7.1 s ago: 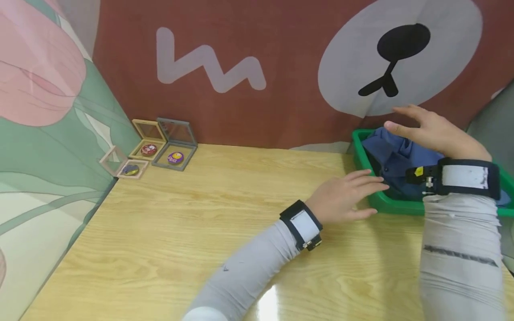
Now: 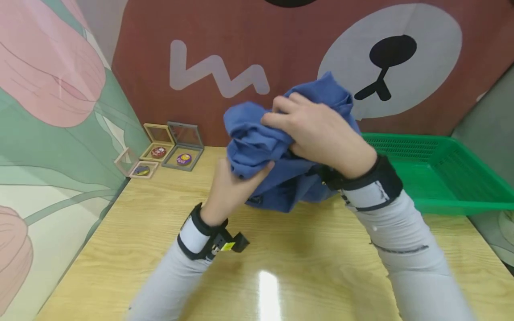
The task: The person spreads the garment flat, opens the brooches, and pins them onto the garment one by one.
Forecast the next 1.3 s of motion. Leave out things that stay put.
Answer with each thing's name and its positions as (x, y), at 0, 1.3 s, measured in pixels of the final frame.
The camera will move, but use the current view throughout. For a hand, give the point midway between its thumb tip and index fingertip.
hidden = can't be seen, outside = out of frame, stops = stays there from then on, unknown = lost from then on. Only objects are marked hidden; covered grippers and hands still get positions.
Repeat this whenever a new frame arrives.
blue button-up shirt: (289, 156) (291, 192)
left hand: (268, 163) (249, 194)
right hand: (278, 129) (326, 220)

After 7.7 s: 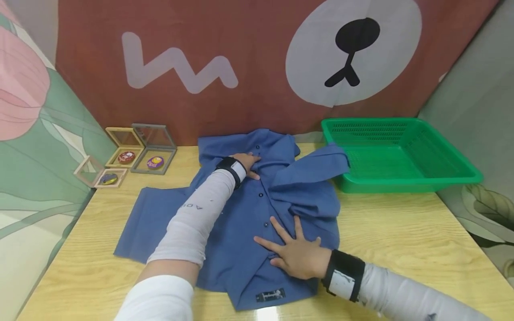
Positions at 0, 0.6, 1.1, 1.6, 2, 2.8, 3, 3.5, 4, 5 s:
left hand: (262, 168) (254, 170) (241, 176) (231, 180) (221, 188) (206, 171) (200, 174) (200, 188) (197, 198) (197, 235)
right hand: (263, 251) (278, 247) (293, 239) (304, 224) (309, 211) (313, 206) (309, 212) (302, 208) (295, 198) (285, 167)

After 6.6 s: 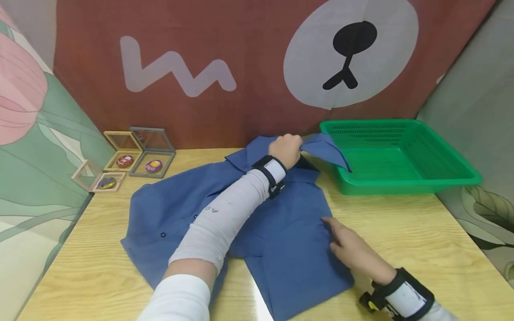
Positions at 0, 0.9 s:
left hand: (299, 149) (195, 125)
right hand: (329, 230) (378, 199)

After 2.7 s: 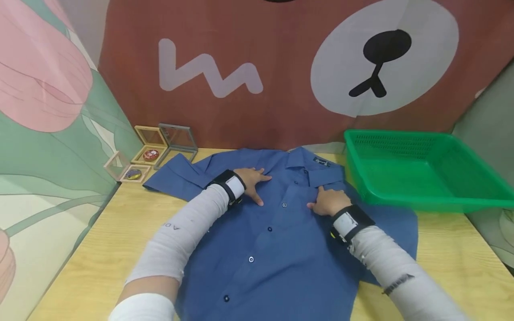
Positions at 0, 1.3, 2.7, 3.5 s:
blue button-up shirt: (271, 232) (269, 225) (279, 207) (270, 227)
left hand: (269, 192) (244, 197) (219, 176) (259, 181)
right hand: (317, 197) (288, 173) (364, 202) (290, 182)

